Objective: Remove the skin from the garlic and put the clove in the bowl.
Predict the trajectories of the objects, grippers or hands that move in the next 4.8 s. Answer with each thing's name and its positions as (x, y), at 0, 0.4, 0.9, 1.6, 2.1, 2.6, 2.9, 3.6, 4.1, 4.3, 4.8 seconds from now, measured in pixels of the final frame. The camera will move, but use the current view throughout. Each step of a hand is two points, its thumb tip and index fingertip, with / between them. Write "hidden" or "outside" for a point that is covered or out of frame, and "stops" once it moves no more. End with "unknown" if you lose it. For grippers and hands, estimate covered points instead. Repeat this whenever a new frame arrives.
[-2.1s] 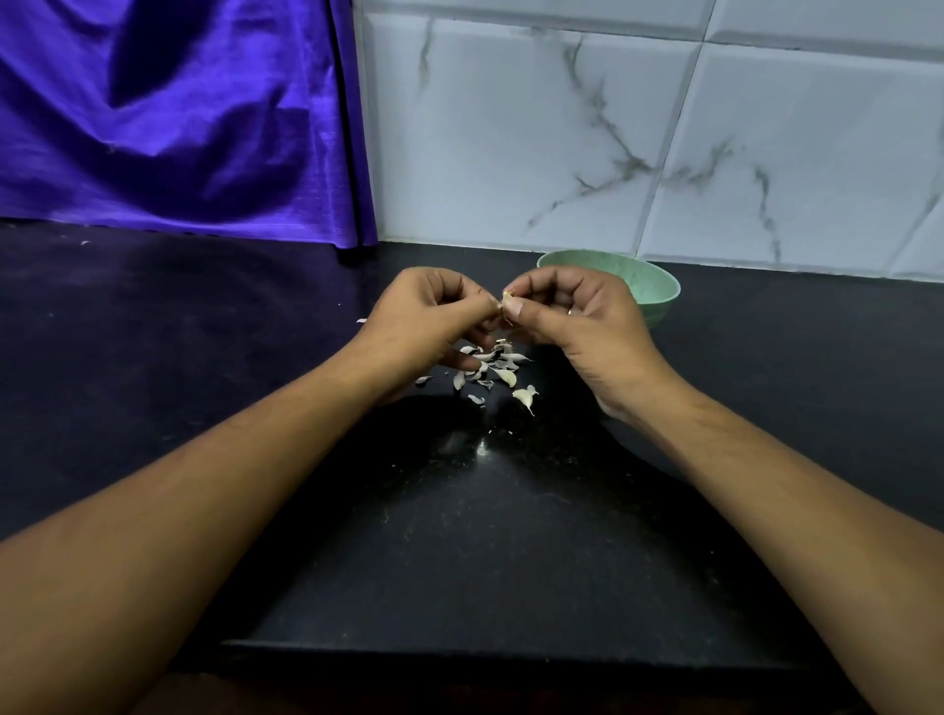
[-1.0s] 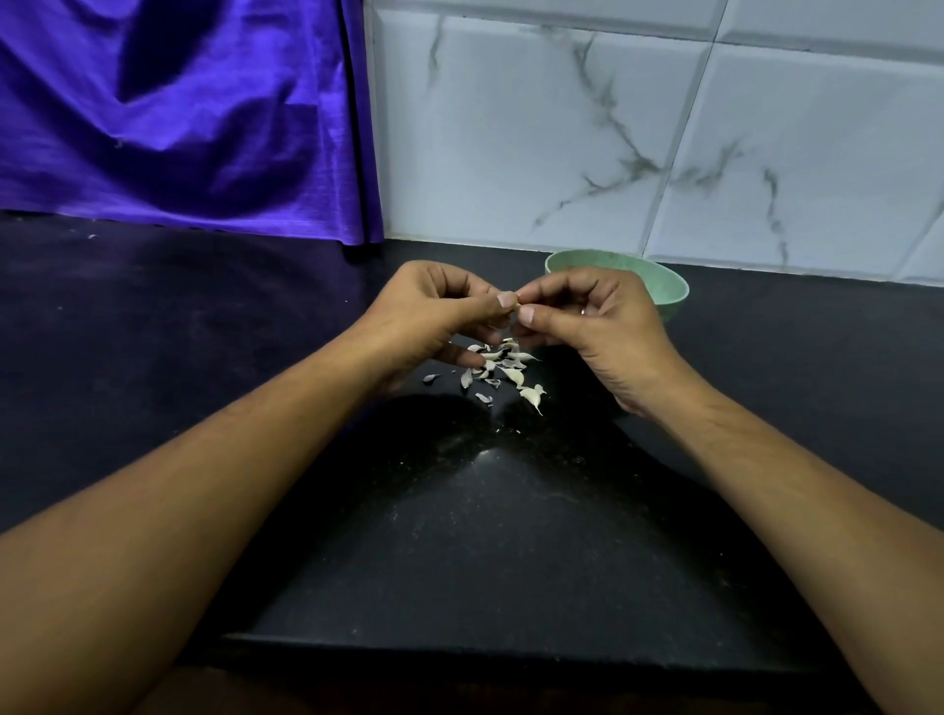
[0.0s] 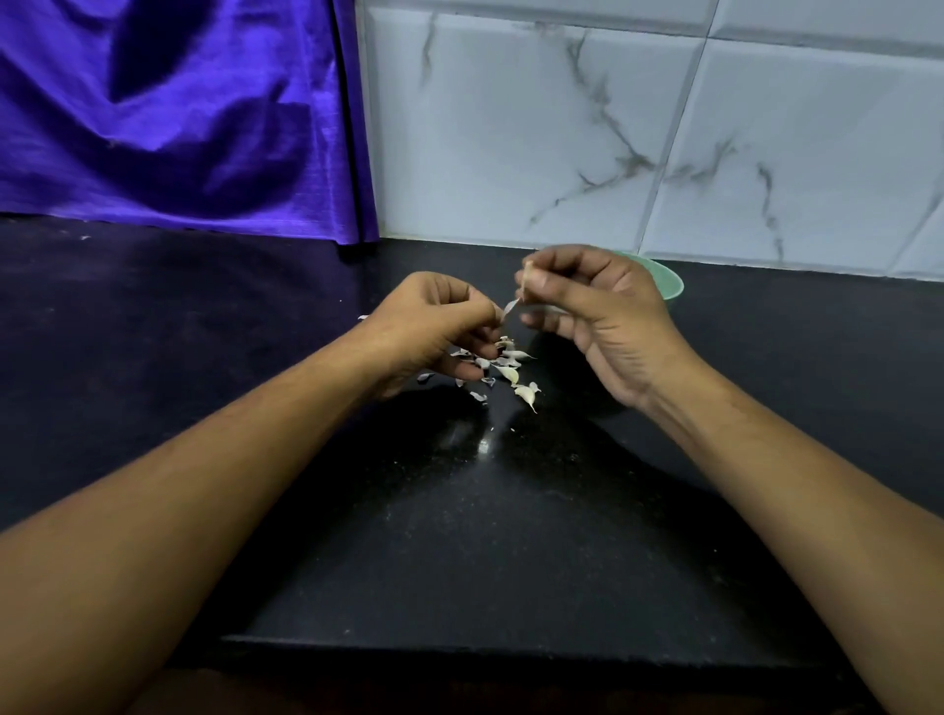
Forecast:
small garlic clove: (525, 277) (542, 269) (529, 284) (511, 298) (507, 312) (509, 305) (537, 266) (515, 297) (512, 300) (511, 303) (522, 282)
left hand: (497, 320)/(499, 328) (485, 312)/(493, 326) (499, 319)/(487, 315) (506, 292)/(494, 308) (498, 314)/(498, 320) (502, 305)/(504, 316) (504, 315)/(504, 327) (507, 301)/(507, 301) (506, 307)/(500, 312) (508, 308)/(500, 313) (496, 308)/(492, 316)
right hand: (528, 284)/(531, 269) (542, 275)/(540, 258) (530, 287)/(528, 272) (514, 310)/(515, 295) (515, 319)/(509, 306) (512, 321)/(509, 301) (535, 283)/(537, 267) (516, 316)/(513, 289) (512, 319)/(510, 288) (513, 322)/(508, 295) (520, 298)/(525, 277)

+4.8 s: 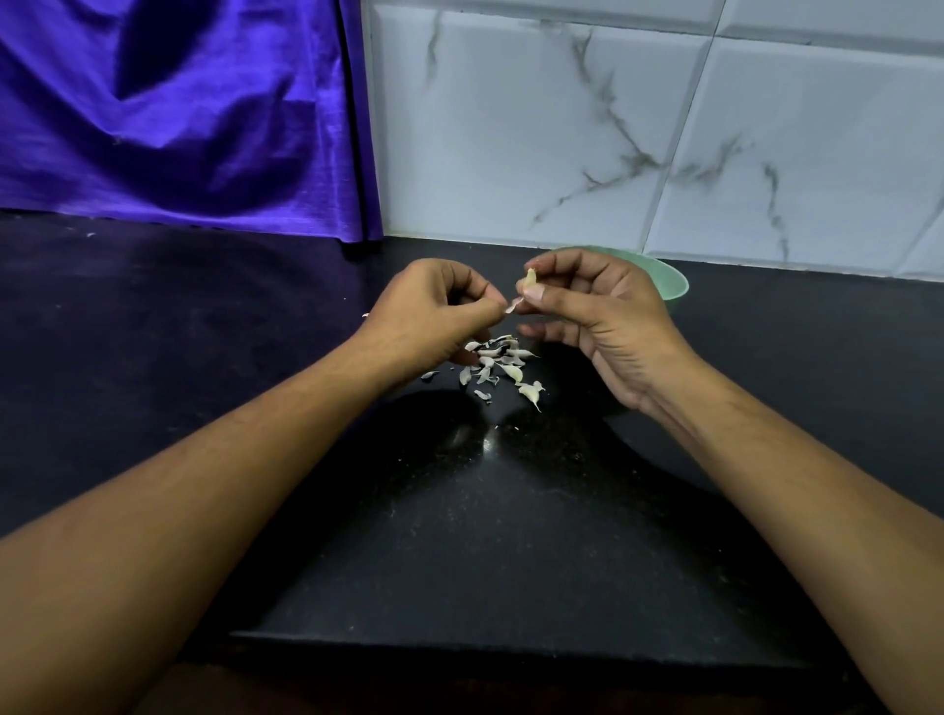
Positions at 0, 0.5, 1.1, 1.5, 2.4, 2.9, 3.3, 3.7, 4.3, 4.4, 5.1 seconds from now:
small garlic clove: (528, 280) (530, 280) (517, 298) (517, 303) (546, 259) (537, 276) (527, 288) (521, 293) (518, 302) (518, 303) (523, 292)
left hand: (501, 306)/(497, 314) (504, 302)/(497, 313) (503, 303)/(505, 306) (505, 311)/(500, 318) (510, 307)/(509, 314) (512, 311)/(497, 314) (509, 293)/(503, 301) (512, 302)/(504, 298) (506, 307)/(503, 308) (506, 308)/(501, 306) (512, 296)/(510, 299)
right hand: (526, 296)/(530, 276) (540, 281)/(542, 268) (525, 299)/(528, 290) (525, 305)/(521, 300) (546, 270)/(539, 264) (537, 283)/(535, 274) (536, 286)/(532, 277) (527, 299)/(524, 291) (520, 310)/(521, 296) (516, 314)/(521, 301) (527, 294)/(525, 289)

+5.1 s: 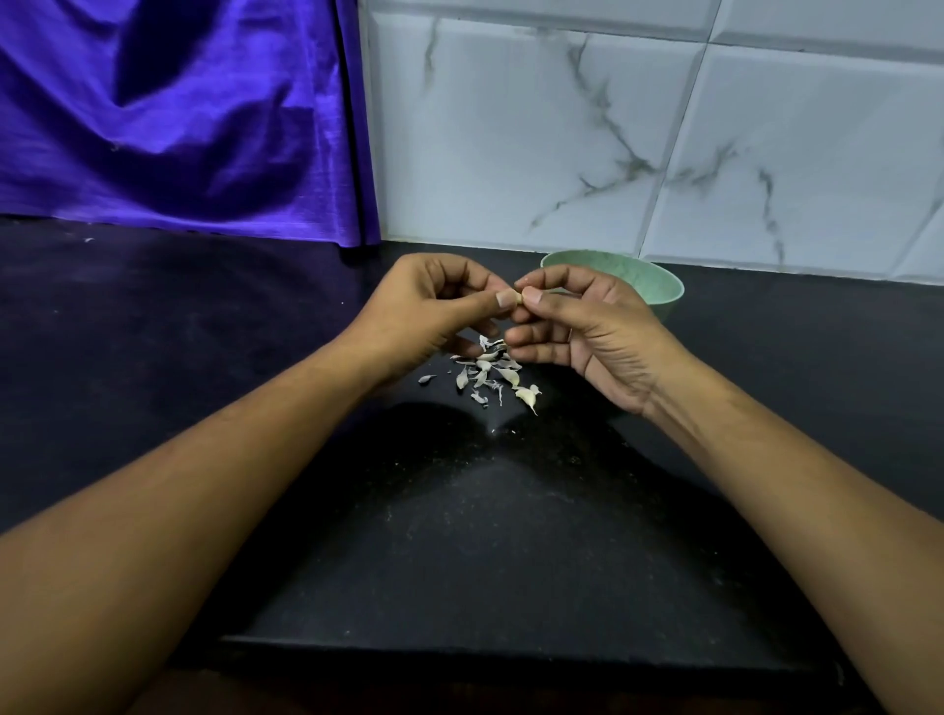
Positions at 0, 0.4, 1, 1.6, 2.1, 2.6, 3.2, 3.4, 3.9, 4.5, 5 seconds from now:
small garlic clove: (462, 380) (462, 380) (462, 380) (462, 380) (462, 380) (462, 380) (462, 380) (466, 378) (475, 373) (485, 355) (494, 340)
left hand: (508, 300)/(507, 304) (506, 297)/(505, 304) (492, 296)/(497, 307) (504, 292)/(498, 297) (493, 304)/(504, 303) (487, 313)/(489, 317) (483, 333)/(448, 351) (482, 385)/(461, 370) (482, 365)/(467, 369) (487, 379)/(479, 372) (495, 339)/(487, 332)
right hand: (523, 298)/(521, 294) (521, 307)/(514, 298) (524, 303)/(517, 296) (524, 298)/(523, 287) (613, 263)/(604, 261) (538, 305)/(534, 298) (508, 358)/(509, 355) (508, 361)/(508, 359) (503, 360)/(505, 359) (503, 365)/(501, 361) (500, 344)/(505, 335)

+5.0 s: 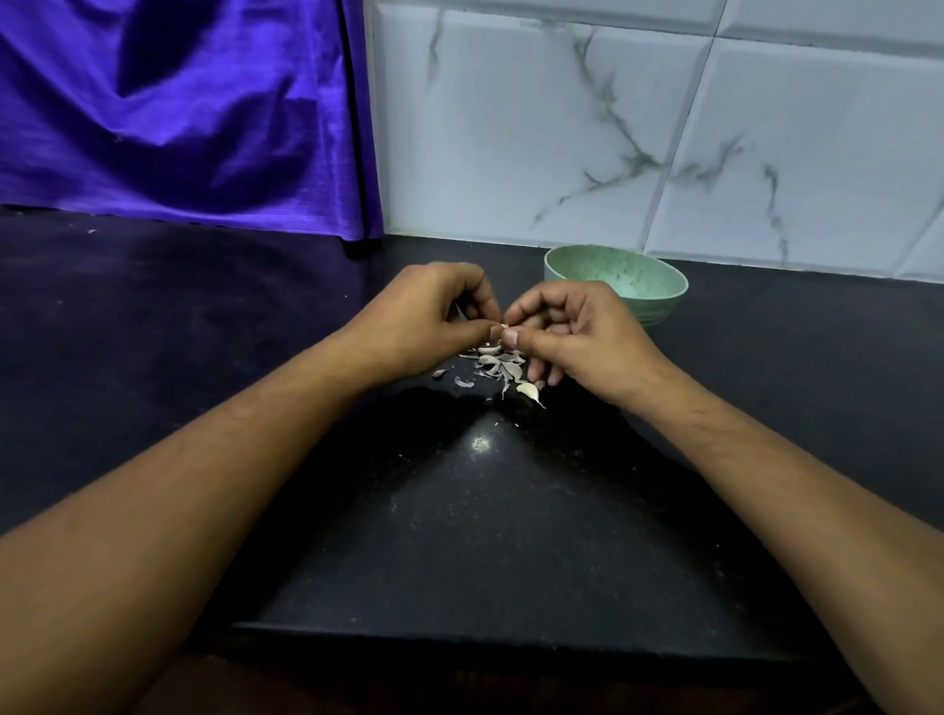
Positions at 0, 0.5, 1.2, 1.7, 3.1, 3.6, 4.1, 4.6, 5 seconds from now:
small garlic clove: (499, 333) (508, 315) (511, 317) (511, 312) (530, 283) (521, 298) (514, 308) stops
left hand: (499, 333)/(491, 326) (500, 317)/(501, 306) (500, 319)/(498, 327) (502, 318)/(503, 323) (493, 304)/(492, 314) (486, 303)/(501, 313) (508, 308)/(502, 318) (501, 313)/(498, 322) (498, 309)/(497, 317)
right hand: (504, 337)/(509, 329) (509, 327)/(508, 316) (516, 325)/(512, 313) (518, 321)/(515, 311) (530, 292)/(534, 281) (525, 303)/(521, 291) (517, 316)/(515, 305) stops

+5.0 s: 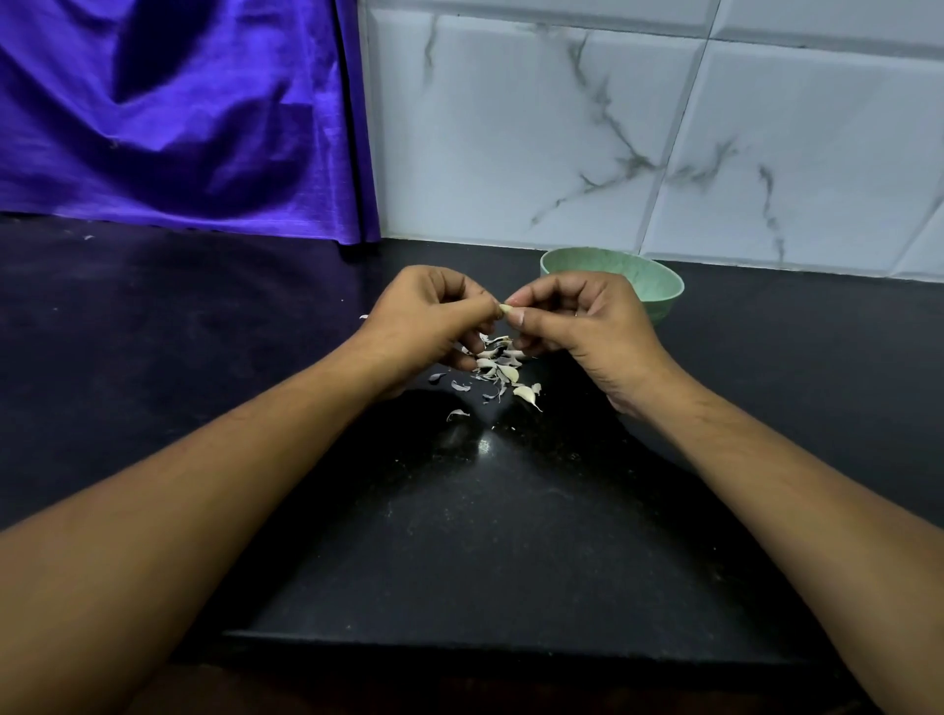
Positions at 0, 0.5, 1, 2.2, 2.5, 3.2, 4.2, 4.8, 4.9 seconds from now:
small garlic clove: (506, 308) (507, 304) (519, 299) (509, 313) (504, 308) (507, 318) (503, 313) (532, 278) (533, 279)
left hand: (494, 312)/(493, 320) (495, 311)/(497, 316) (490, 293)/(490, 316) (504, 313)/(491, 321) (500, 311)/(496, 318) (500, 319)/(501, 325) (499, 319)/(500, 328) (481, 307)/(486, 325) (490, 310)/(486, 324)
right hand: (511, 320)/(511, 310) (506, 318)/(507, 307) (518, 309)/(518, 298) (512, 324)/(513, 314) (511, 321)/(517, 314) (514, 326)/(507, 309) (509, 323)/(506, 307) (534, 287)/(532, 276) (537, 286)/(535, 276)

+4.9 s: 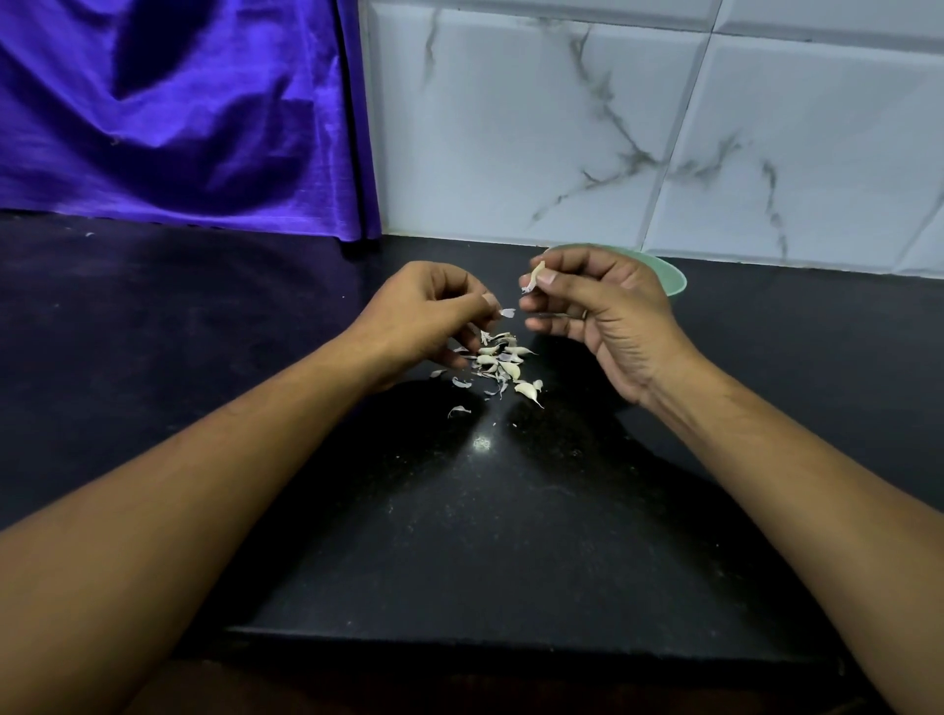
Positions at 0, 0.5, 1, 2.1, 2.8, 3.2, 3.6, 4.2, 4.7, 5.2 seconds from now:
small garlic clove: (535, 274) (530, 282) (517, 298) (509, 289) (520, 274) (519, 280) (520, 279) (511, 297) (509, 288) hidden
left hand: (492, 306)/(488, 320) (506, 322)/(493, 312) (508, 304)/(508, 310) (493, 297)/(504, 303) (510, 314)/(498, 331) (506, 335)/(493, 324) (514, 313)/(480, 335) (507, 298)/(498, 306) (509, 300)/(489, 296) (494, 272)/(488, 300)
right hand: (539, 282)/(537, 272) (530, 290)/(536, 280) (522, 301)/(522, 298) (516, 297)/(519, 287) (527, 285)/(527, 281) (528, 289)/(529, 282) (529, 288)/(529, 283) (512, 311)/(517, 295) (518, 300)/(512, 288) (576, 253)/(573, 248)

